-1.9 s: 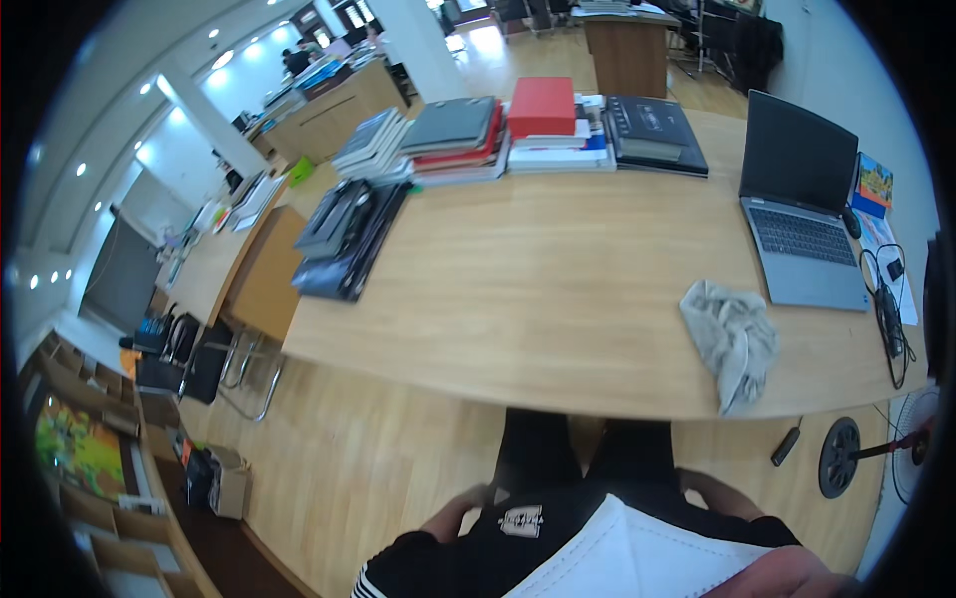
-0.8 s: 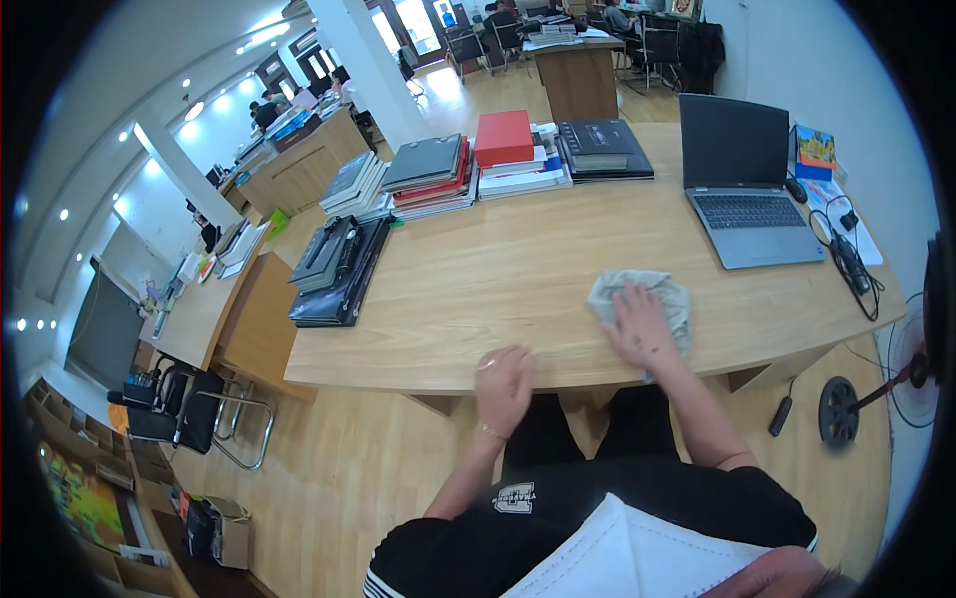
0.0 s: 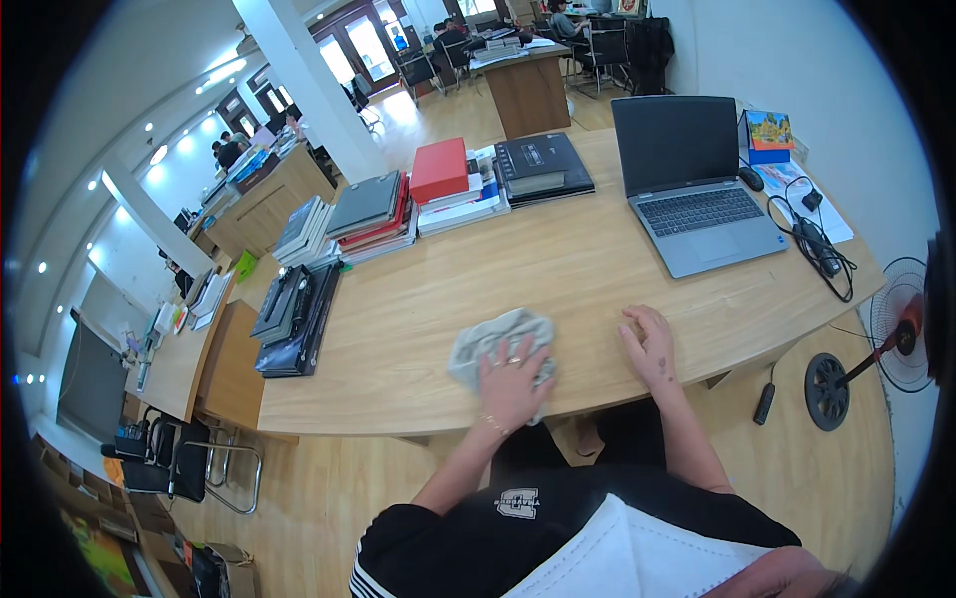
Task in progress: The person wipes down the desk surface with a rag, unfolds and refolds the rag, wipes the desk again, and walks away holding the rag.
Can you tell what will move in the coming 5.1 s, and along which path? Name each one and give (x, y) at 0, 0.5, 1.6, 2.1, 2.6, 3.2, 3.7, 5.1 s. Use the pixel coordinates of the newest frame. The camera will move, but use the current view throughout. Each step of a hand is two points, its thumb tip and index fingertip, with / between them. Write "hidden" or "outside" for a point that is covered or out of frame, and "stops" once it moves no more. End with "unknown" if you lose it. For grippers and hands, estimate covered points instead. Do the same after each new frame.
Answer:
light grey rag: (503, 359) (337, 395) (566, 351) (785, 298) (767, 324) (591, 255) (409, 349) (428, 263)
left hand: (550, 382)/(542, 348) (372, 380)/(334, 372) (441, 368)/(424, 350) (410, 387)/(386, 371) (406, 391)/(373, 371) (418, 397)/(385, 375) (394, 386)/(355, 368) (351, 380)/(325, 377)
right hand: (626, 327)/(630, 312) (618, 334)/(621, 320) (573, 379)/(566, 352) (775, 288)/(784, 270) (726, 328)/(744, 304) (511, 271)/(524, 237) (380, 382)/(369, 359) (378, 295)/(374, 272)

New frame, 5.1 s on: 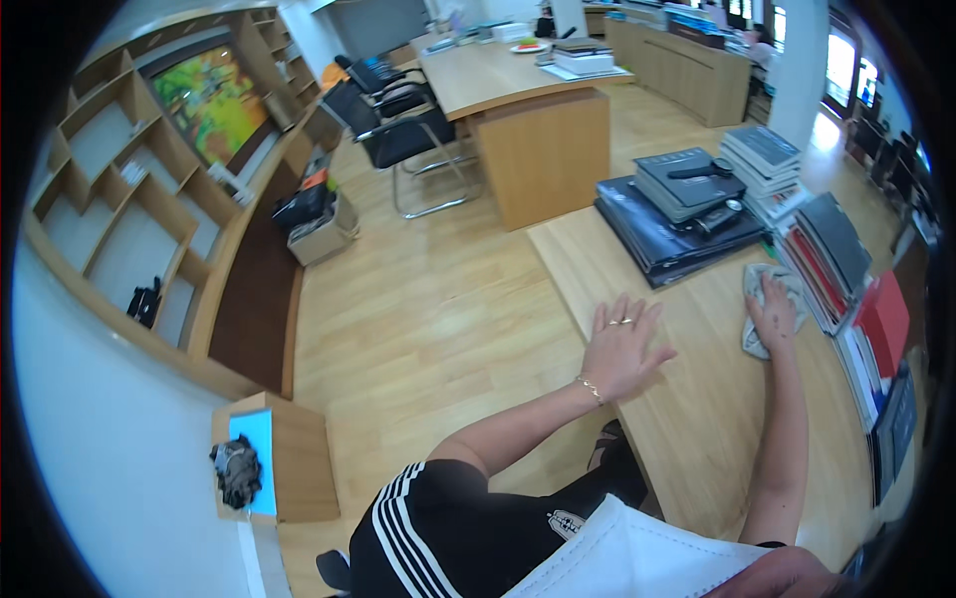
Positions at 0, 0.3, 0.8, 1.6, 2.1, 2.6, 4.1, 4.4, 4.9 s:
light grey rag: (772, 306) (757, 285) (677, 336) (703, 480) (709, 474) (746, 525) (735, 521) (735, 514) (664, 334)
left hand: (668, 347)/(649, 300) (669, 346)/(647, 294) (667, 335)/(643, 282) (652, 331)/(635, 289) unknown
right hand: (749, 298)/(766, 276) (733, 275)/(750, 254) (646, 348)/(663, 308) (665, 498)/(688, 455) (682, 497)/(697, 455) (714, 522)/(748, 498) (798, 494)/(819, 479) (797, 513)/(819, 497) outside

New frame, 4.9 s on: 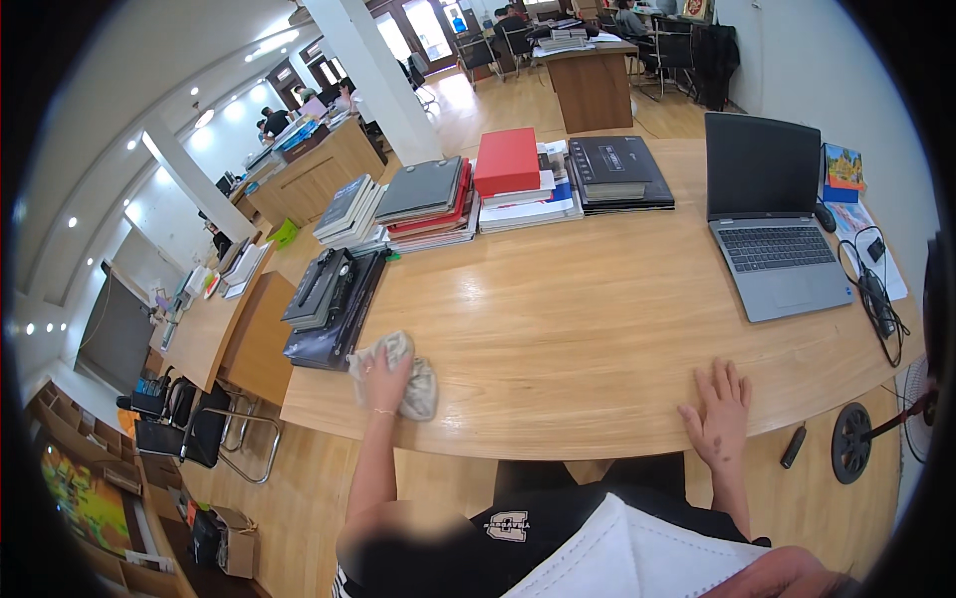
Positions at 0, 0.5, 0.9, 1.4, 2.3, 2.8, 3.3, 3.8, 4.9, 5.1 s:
light grey rag: (393, 377) (668, 370) (624, 355) (402, 323) (558, 308) (450, 392) (424, 398) stops
left hand: (408, 356)/(381, 347) (694, 383)/(697, 334) (635, 356)/(637, 307) (405, 313)/(392, 296) (573, 311)/(568, 275) (461, 389)/(457, 353) (435, 394)/(425, 365) stops
right hand: (693, 400)/(709, 367) (699, 395)/(722, 363) (713, 390)/(731, 359) (709, 391)/(725, 361) (706, 379)/(723, 349) (517, 394)/(518, 142) (633, 453)/(566, 11) (117, 273)/(327, 40) outside outside

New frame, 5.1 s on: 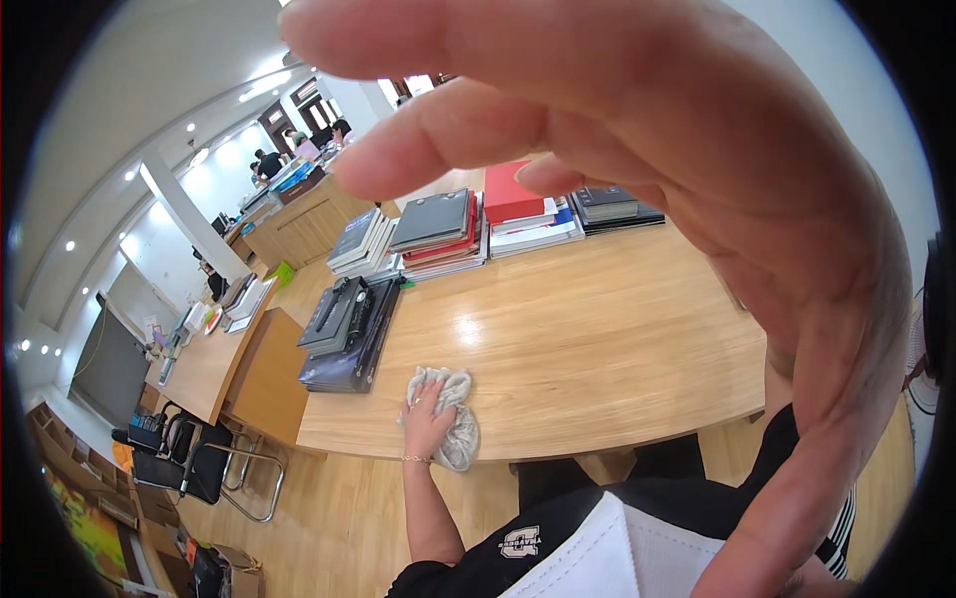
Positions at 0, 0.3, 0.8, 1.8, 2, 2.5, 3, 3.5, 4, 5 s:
light grey rag: (443, 414) (445, 413) (442, 417) (652, 377) (534, 380) (456, 370) (703, 367) (480, 328) (422, 329) (690, 306)
right hand: (677, 31)/outside (739, 85)/outside (715, 394)/(732, 347) (741, 374)/(754, 351) (743, 376)/(756, 353) (741, 372)/(751, 355) (747, 369)/(756, 352) unknown

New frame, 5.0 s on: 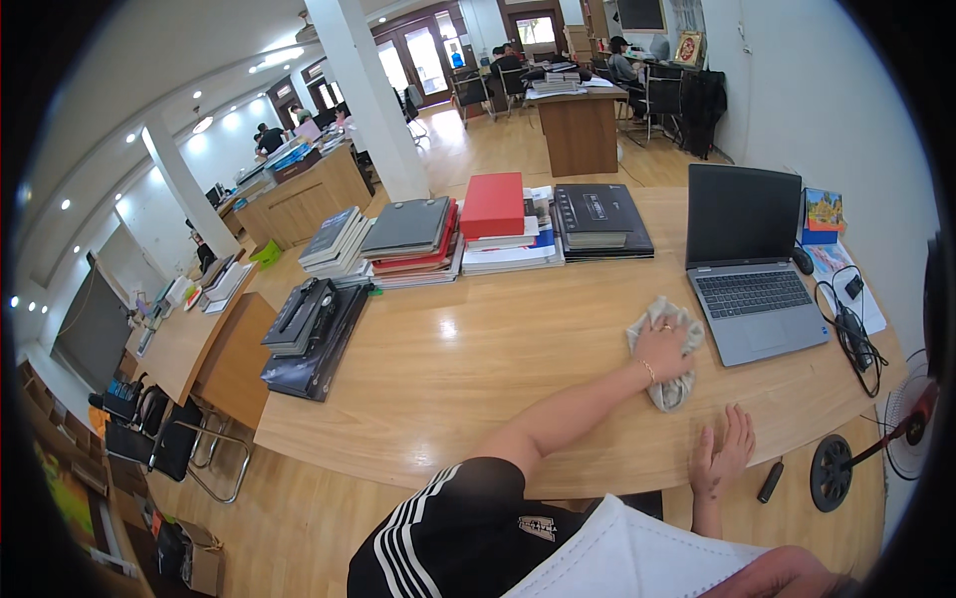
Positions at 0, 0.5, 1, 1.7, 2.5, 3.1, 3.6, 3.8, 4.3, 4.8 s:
light grey rag: (666, 350) (546, 420) (332, 437) (290, 429) (326, 443) (332, 437) (352, 425) (402, 425) (436, 437) (437, 435)
left hand: (687, 357)/(680, 321) (560, 435)/(571, 391) (340, 430)/(328, 409) (293, 415)/(279, 411) (337, 435)/(316, 420) (342, 431)/(322, 415) (365, 417)/(347, 400) (427, 419)/(408, 389) (353, 417)/(341, 393) (283, 408)/(265, 398)
right hand: (710, 430)/(730, 410) (715, 427)/(732, 410) (722, 427)/(736, 411) (719, 430)/(732, 417) (733, 437)/(739, 420) (728, 424)/(737, 412) (722, 415)/(736, 402) (682, 413)/(705, 393) (409, 456)/(416, 411) (416, 454)/(424, 403)

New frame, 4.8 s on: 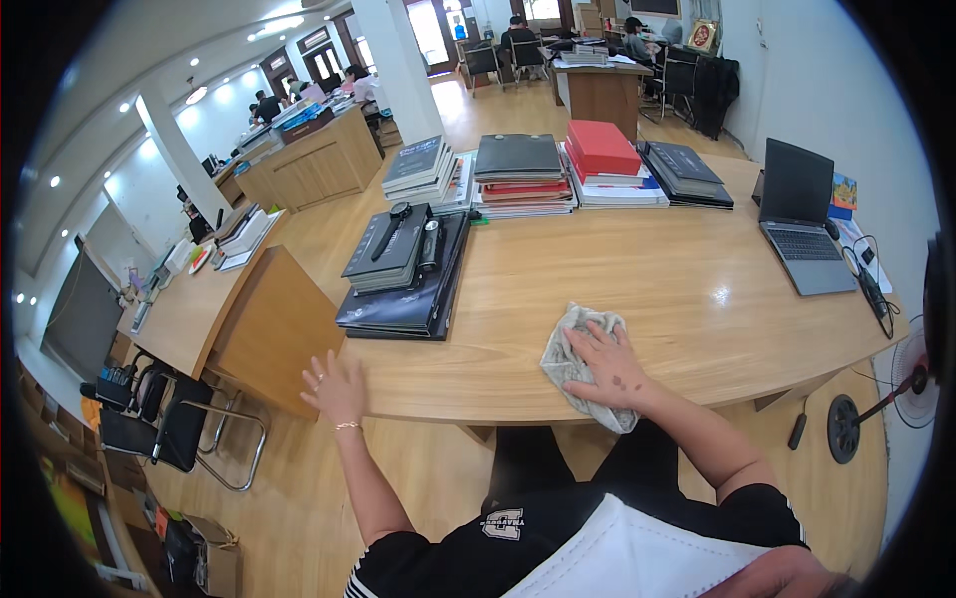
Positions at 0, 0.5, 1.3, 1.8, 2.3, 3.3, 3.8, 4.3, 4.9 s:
light grey rag: (590, 363) (587, 362) (649, 317) (723, 304) (719, 290) (564, 320) (666, 342) (649, 264) (558, 251)
left hand: (357, 363)/(327, 352) (353, 360)/(347, 382) (350, 361)/(344, 384) (352, 366)/(344, 391) (354, 366)/(348, 391) (352, 362)/(345, 386) (397, 375)/(377, 353) (411, 380)/(395, 365) (405, 378)/(388, 365)
right hand: (567, 388)/(569, 330) (560, 393)/(569, 330) (642, 331)/(641, 295) (710, 297)/(723, 280) (702, 281)/(717, 266) (542, 332)/(548, 296) (661, 347)/(657, 321) (627, 258)/(638, 238) (551, 254)/(548, 233)

